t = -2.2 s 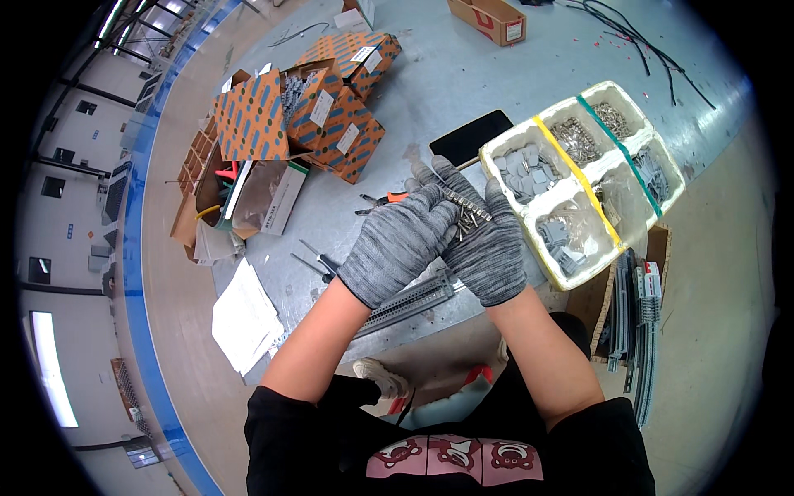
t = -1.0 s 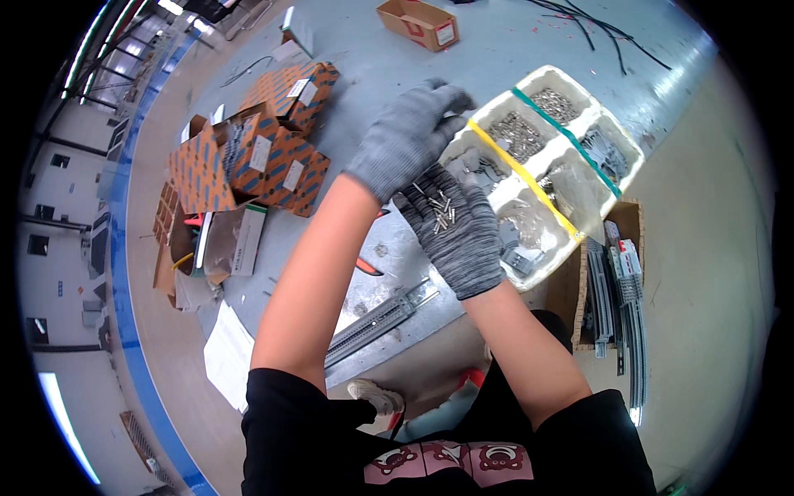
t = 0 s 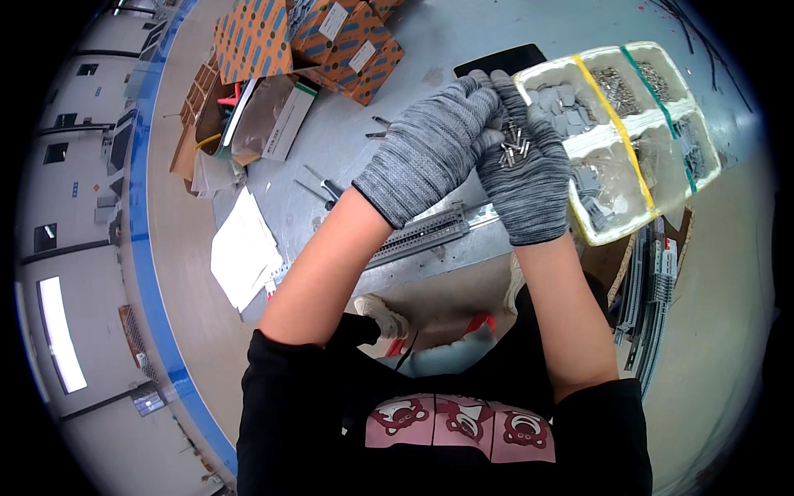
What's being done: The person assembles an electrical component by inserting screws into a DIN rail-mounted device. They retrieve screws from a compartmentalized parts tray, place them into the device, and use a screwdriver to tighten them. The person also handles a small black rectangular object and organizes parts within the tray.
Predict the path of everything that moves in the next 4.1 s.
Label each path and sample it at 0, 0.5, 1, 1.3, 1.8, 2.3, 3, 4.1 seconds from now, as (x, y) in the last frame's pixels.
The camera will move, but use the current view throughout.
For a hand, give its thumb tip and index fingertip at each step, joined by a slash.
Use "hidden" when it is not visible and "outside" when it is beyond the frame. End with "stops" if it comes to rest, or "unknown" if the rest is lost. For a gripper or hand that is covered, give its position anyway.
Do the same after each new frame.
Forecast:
handful of small silver screws: (514, 146) (497, 146) (512, 146) (512, 145) (516, 143) (518, 140) (519, 138) (613, 125)
left hand: (496, 137)/(483, 112) (459, 149)/(455, 132) (418, 224)/(413, 214) (426, 240)/(423, 224) (424, 233)/(428, 215) (441, 240)/(424, 209) (452, 203)/(453, 189) (579, 91)/(580, 78)
right hand: (540, 108)/(494, 78) (523, 106)/(487, 73) (545, 107)/(501, 73) (557, 116)/(508, 79) (557, 117)/(513, 79) (570, 113)/(516, 71) (587, 102)/(517, 57) (675, 130)/(629, 63)

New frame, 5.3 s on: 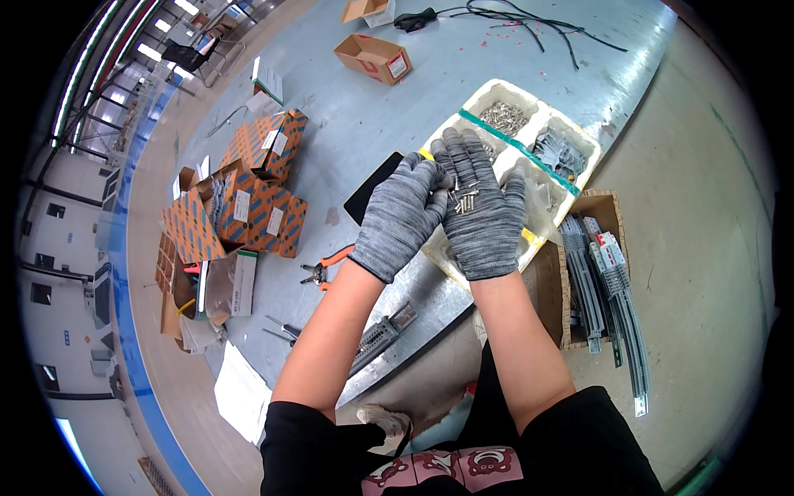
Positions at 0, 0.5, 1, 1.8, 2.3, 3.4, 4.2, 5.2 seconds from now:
left hand: (446, 197)/(441, 182) (449, 153)/(442, 141) (458, 176)/(465, 162) (414, 182)/(413, 166) (465, 195)/(468, 181) (454, 217)/(451, 198) (404, 185)/(402, 176) (410, 193)/(410, 180)
right hand: (522, 165)/(460, 134) (525, 164)/(469, 132) (529, 159)/(463, 128) (518, 160)/(451, 132) (516, 164)/(454, 137) (514, 168)/(451, 136) (518, 160)/(458, 130) (525, 158)/(502, 146)

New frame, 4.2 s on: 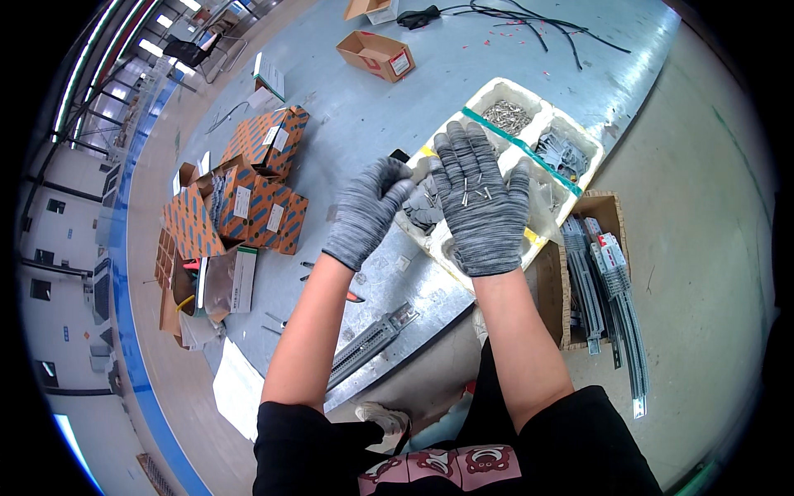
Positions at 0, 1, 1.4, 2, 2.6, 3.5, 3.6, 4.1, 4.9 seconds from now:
left hand: (409, 183)/(407, 174) (415, 190)/(415, 178) (395, 189)/(399, 180) (455, 148)/(458, 143) (466, 149)/(463, 143) (473, 130)/(474, 124) (473, 126)/(473, 118) (474, 99)/(471, 92) (431, 183)/(426, 173)
right hand: (523, 160)/(464, 129) (531, 158)/(507, 146) (540, 105)/(505, 96) (556, 110)/(514, 98) (585, 118)/(540, 101) (486, 164)/(482, 145) (485, 164)/(476, 144) (481, 162)/(471, 134) (529, 117)/(500, 114)

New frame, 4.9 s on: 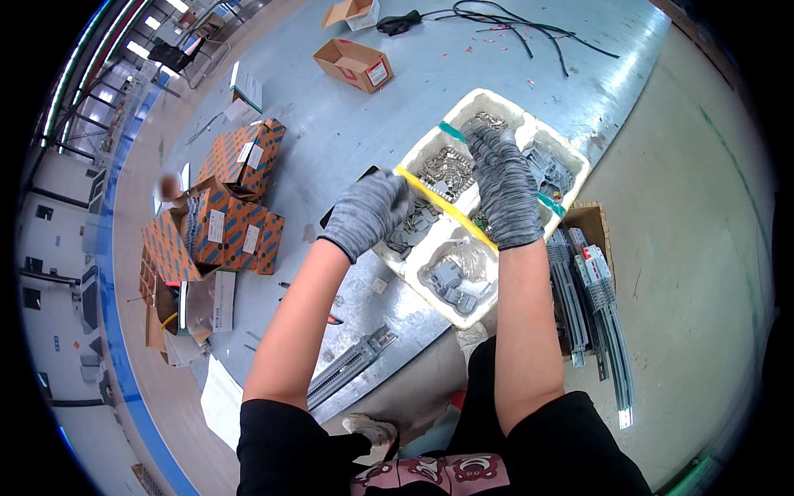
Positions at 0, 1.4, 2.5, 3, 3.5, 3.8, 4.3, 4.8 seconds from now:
left hand: (405, 203)/(400, 191) (452, 185)/(476, 161) (459, 174)/(460, 163) (454, 133)/(467, 133) (437, 148)/(444, 137) (449, 158)/(454, 145) (461, 163)/(464, 144) (435, 138)/(435, 129)
right hand: (509, 131)/(478, 127) (576, 137)/(534, 117) (547, 134)/(512, 124) (497, 145)/(459, 124) (485, 155)/(471, 120) (442, 167)/(448, 129) (438, 169)/(455, 133) (525, 145)/(465, 113)

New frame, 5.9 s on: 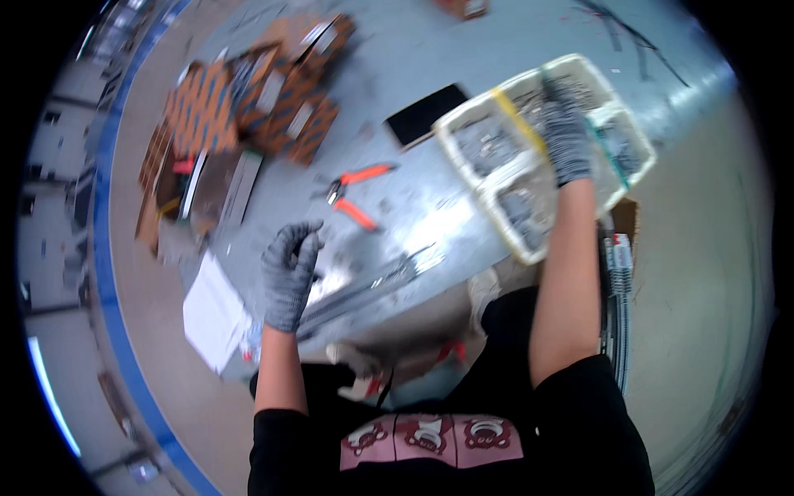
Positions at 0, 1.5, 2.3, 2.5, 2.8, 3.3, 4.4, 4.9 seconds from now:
screwdriver with black and white handle: hidden (284, 229) (376, 277) (380, 279) (351, 297) (349, 307) (336, 302) (336, 302)
left hand: (316, 239)/(321, 230) (370, 292)/(362, 268) (375, 297)/(365, 272) (376, 299)/(365, 274) (369, 298)/(358, 266) stops
right hand: (551, 99)/(545, 80) (322, 213)/(317, 196) (407, 274)/(387, 250) (412, 281)/(392, 255) (381, 294)/(367, 280) (379, 299)/(366, 290) (363, 287)/(361, 275) (367, 291)/(355, 271)

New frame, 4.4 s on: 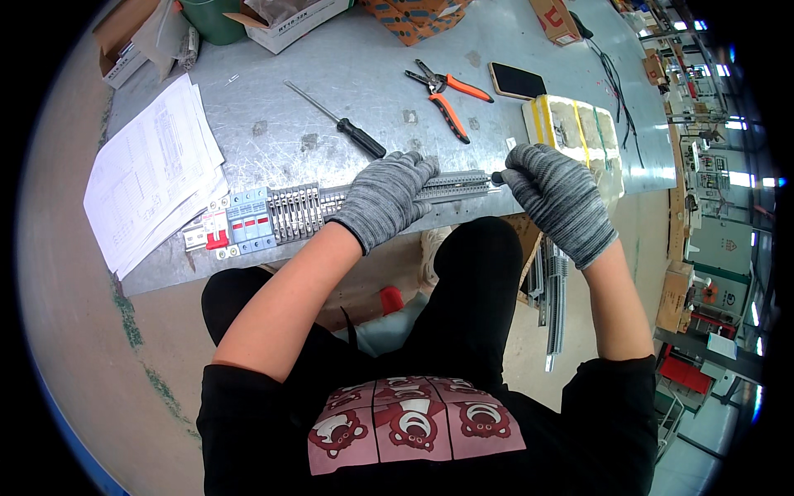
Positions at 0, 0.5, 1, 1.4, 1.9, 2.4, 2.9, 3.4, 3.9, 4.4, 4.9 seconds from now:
right hand: (512, 178)/(513, 166) (510, 183)/(503, 161) (509, 180)/(499, 142) (508, 177)/(499, 137) (509, 178)/(498, 136) (511, 187)/(503, 151) (504, 183)/(495, 146) (509, 190)/(493, 144) (510, 182)/(499, 140) (523, 174)/(515, 160) (526, 176)/(511, 164)

